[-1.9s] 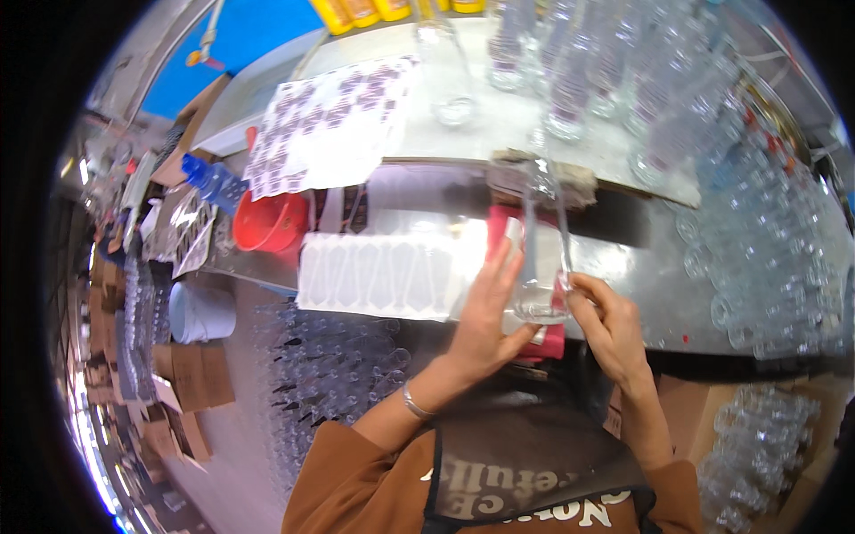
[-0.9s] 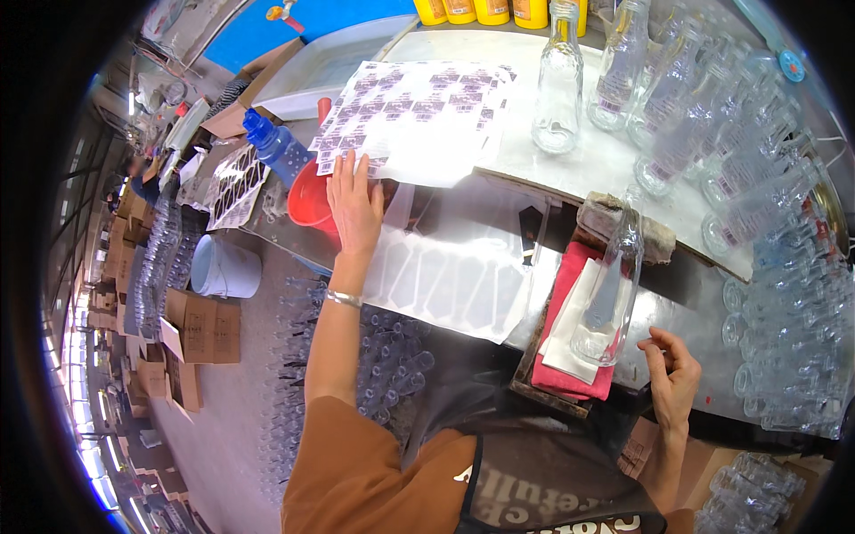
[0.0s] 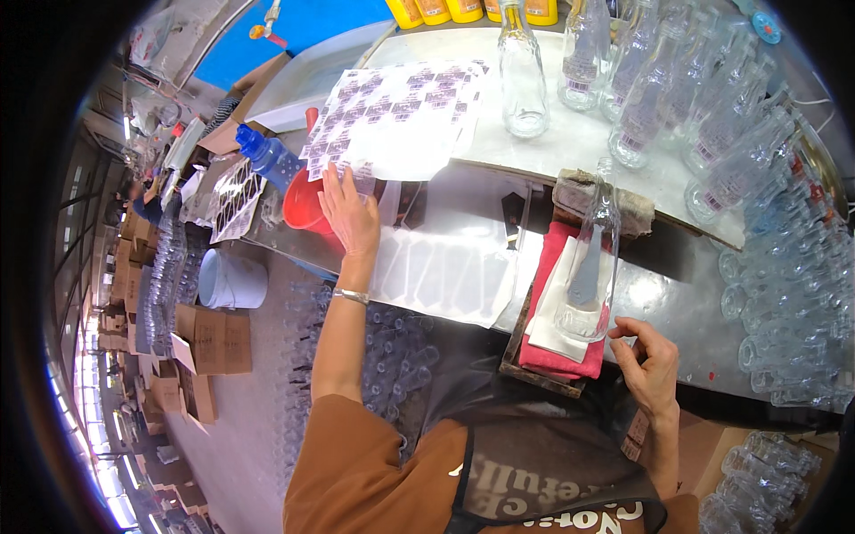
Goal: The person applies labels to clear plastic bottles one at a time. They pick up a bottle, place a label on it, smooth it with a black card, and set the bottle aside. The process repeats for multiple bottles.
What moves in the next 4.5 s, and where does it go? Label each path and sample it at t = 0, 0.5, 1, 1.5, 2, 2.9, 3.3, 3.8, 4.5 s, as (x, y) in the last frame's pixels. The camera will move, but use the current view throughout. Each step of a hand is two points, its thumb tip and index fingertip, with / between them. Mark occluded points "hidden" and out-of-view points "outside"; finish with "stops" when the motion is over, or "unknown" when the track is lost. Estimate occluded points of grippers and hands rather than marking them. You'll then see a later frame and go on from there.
black card: (629, 387) (624, 392) (594, 345) (607, 389) (615, 388) (627, 352) (615, 357) stops
clear label with purple text and barcode: hidden (501, 236) (541, 283) (553, 328) (572, 314) (597, 273) (588, 277) stops
clear label with purple text and barcode: hidden (463, 225) (512, 241) (379, 125) (409, 144) stops
left hand: (369, 193)/(348, 168) (444, 213)/(461, 214) (475, 224)/(502, 233) (385, 147)/(385, 139) (530, 269)/(559, 279) (587, 306)/(598, 277) (582, 298)/(593, 250) (574, 282)/(589, 242) (582, 287)/(592, 244)
right hand: (616, 343)/(620, 321) (623, 342)/(625, 321) (548, 297)/(545, 245) (552, 338)/(553, 335) (572, 331)/(561, 316) (622, 294)/(618, 279) (599, 294)/(607, 264) (607, 292)/(606, 271) (615, 282)/(610, 269)

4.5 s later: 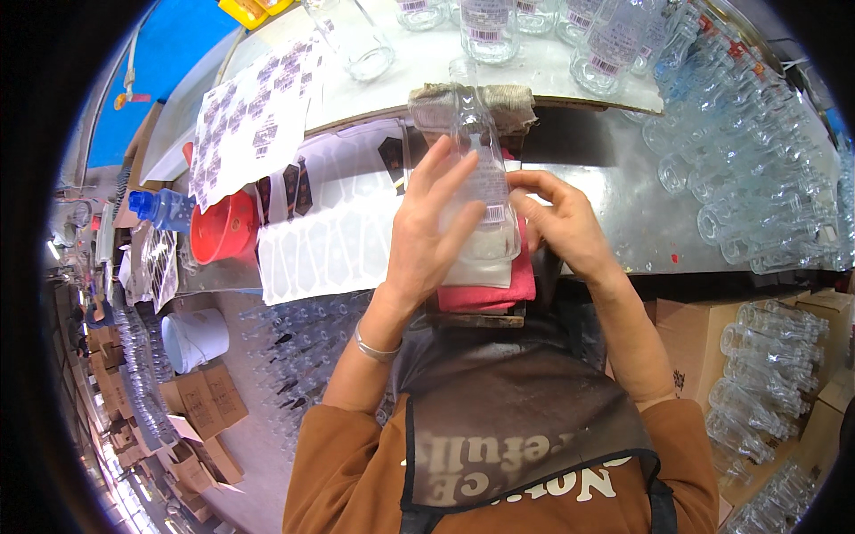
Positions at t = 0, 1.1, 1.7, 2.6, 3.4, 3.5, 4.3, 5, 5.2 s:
clear bottle: (481, 171) (481, 169) (482, 169) (476, 173) (481, 170) (472, 173) outside outside outside
black card: (545, 270) (523, 128) (452, 197) (514, 271) hidden hidden (550, 231) (535, 236) (530, 238)
left hand: (479, 207)/(473, 156) (483, 209)/(441, 136) (505, 261)/(430, 161) (496, 271)/(424, 176) (480, 87)/(454, 62) (476, 90)/(443, 56) outside outside outside
right hand: (517, 189)/(512, 177) (527, 135)/(513, 101) (466, 158)/(452, 147) (540, 265)/(522, 249) (506, 183)/(497, 170) (501, 311)/(490, 301) (559, 230)/(556, 220) (542, 237)/(536, 223) (541, 229)/(534, 202)

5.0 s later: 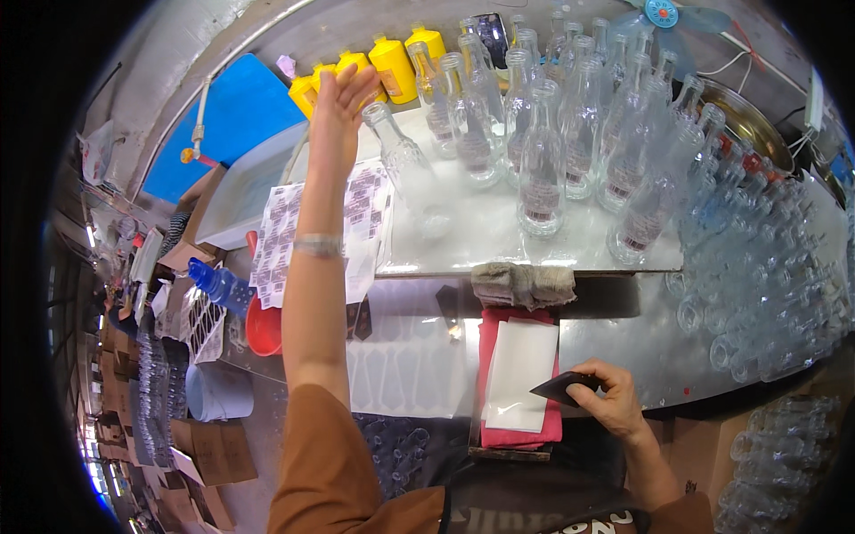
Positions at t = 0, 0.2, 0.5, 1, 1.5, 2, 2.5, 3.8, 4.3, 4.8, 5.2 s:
clear bottle: (410, 174) (410, 176) (452, 271) (518, 334) (518, 349) (518, 349) (518, 349) (521, 341) (521, 340) (519, 349) (519, 339)
black card: (562, 388) (558, 391) (597, 404) (560, 429) (575, 425) (588, 422) (600, 418) (559, 367) (562, 372) (574, 440) (565, 427)
black tie-shaped label: hidden hidden hidden hidden hidden (399, 373) (403, 383) (527, 363) (526, 360) (526, 358) (521, 351)
left hand: (350, 74)/(362, 66) (388, 133)/(388, 114) (424, 194)/(442, 174) (513, 354)/(492, 312) (468, 362)/(437, 325) (436, 417)/(409, 382) (396, 386)/(403, 388) (529, 378)/(523, 330) (524, 360)/(514, 310) (524, 411)/(496, 339) (510, 375)/(496, 328)
right hand: (568, 389)/(565, 377) (568, 385)/(564, 361) (588, 362)/(568, 359) (532, 392)/(546, 342) (565, 385)/(568, 348) (592, 381)/(589, 359) (590, 386)/(588, 365) (525, 302)/(532, 306) (527, 311)/(527, 310) (539, 397)/(548, 344) (532, 375)/(537, 344)

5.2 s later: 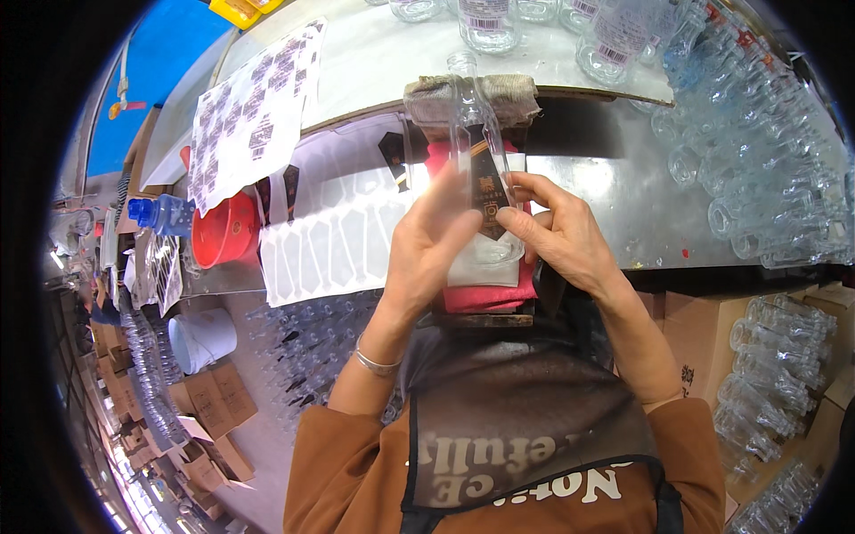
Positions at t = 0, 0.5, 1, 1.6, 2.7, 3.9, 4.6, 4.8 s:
black card: (550, 284) (544, 285) (560, 272) (582, 203) (508, 91) (532, 93) (536, 190) (540, 181)
left hand: (474, 217)/(453, 163) (473, 216)/(455, 164) (475, 217)/(455, 164) (465, 120)/(459, 125) (480, 134)/(460, 126) (469, 118)/(455, 125) (456, 124)/(459, 123) (452, 130)/(454, 126)
right hand: (503, 214)/(507, 182) (497, 215)/(508, 180) (514, 207)/(507, 190) (604, 159)/(569, 172) (513, 81)/(501, 59) (544, 80)/(538, 61) (486, 123)/(500, 151) (516, 113)/(509, 133)

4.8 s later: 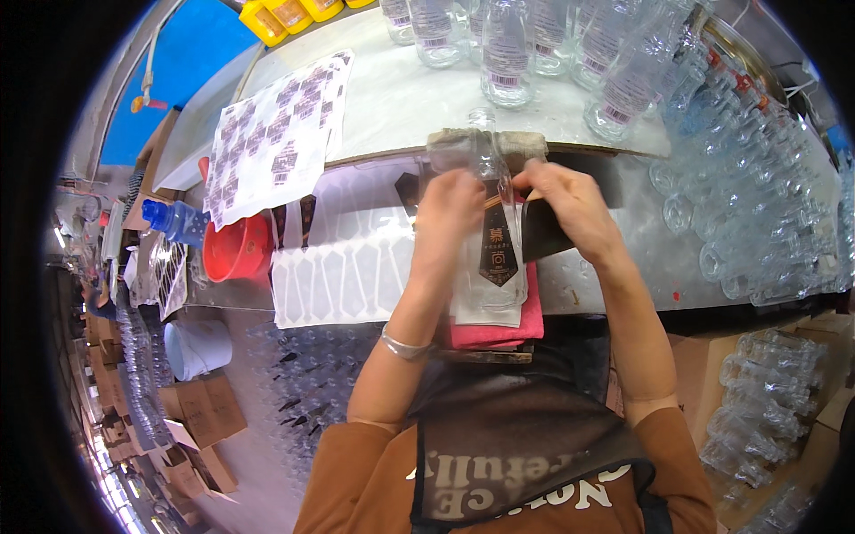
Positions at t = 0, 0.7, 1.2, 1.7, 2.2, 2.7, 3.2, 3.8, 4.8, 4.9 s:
black card: (542, 231) (538, 280) (533, 320) (526, 239) (514, 155) (508, 279) (509, 213) (553, 240) (554, 295) (553, 295)
black tie-shaped label: (497, 240) (498, 223) (492, 244) (501, 239) (501, 241) (494, 241) (494, 248) (492, 243) stops
left hand: (465, 179)/(466, 173) (497, 311)/(459, 233) (491, 312)/(458, 232) (495, 306)/(458, 237) (496, 313)/(447, 229) (491, 308)/(460, 236) (491, 314)/(463, 237) (473, 169)/(478, 180) (495, 305)/(454, 210) (495, 307)/(455, 215)
right hand: (525, 168)/(517, 184) (498, 290)/(486, 279) (537, 308)/(526, 294) (485, 338)/(476, 314) (507, 176)/(502, 158) (538, 295)/(526, 279) (521, 219)/(513, 186) (535, 170)/(519, 189) (531, 239)/(520, 258) (530, 240)/(519, 257)

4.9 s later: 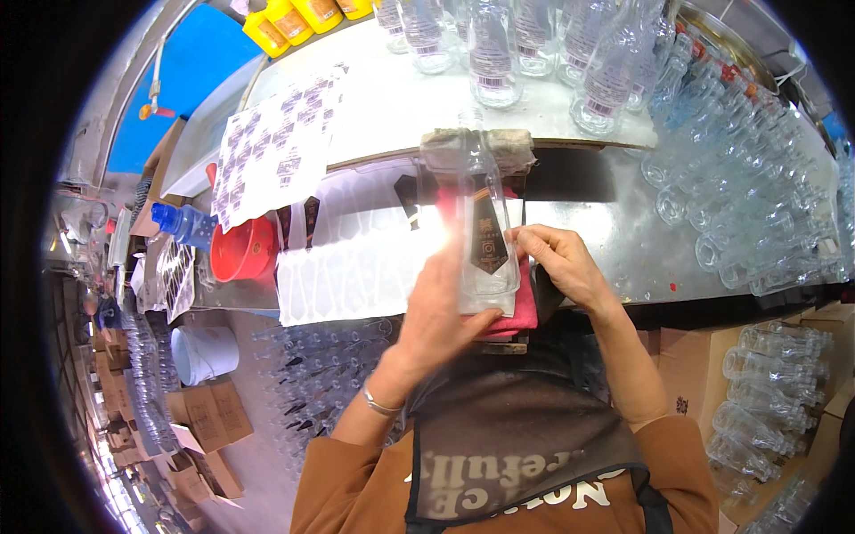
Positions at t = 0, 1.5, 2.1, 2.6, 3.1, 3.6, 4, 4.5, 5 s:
black card: (548, 287) (556, 311) hidden hidden (544, 297) (538, 301) (539, 301) (580, 237) (526, 215)
clear label with purple text and barcode: (287, 175) (286, 180) (407, 174) (484, 223) (486, 225) (482, 227) stops
left hand: (491, 299)/(449, 209) (301, 202)/(297, 183) (419, 220)/(416, 192) (485, 251)/(488, 204) (475, 243)/(473, 192) (482, 248)/(472, 198) unknown
right hand: (523, 234)/(514, 252) (539, 275)/(536, 252) (514, 293)/(521, 240) (509, 294)/(516, 240) (503, 232)/(506, 204) (498, 240)/(505, 206) (499, 241)/(505, 207) (594, 190)/(563, 201) (526, 206)/(516, 179)

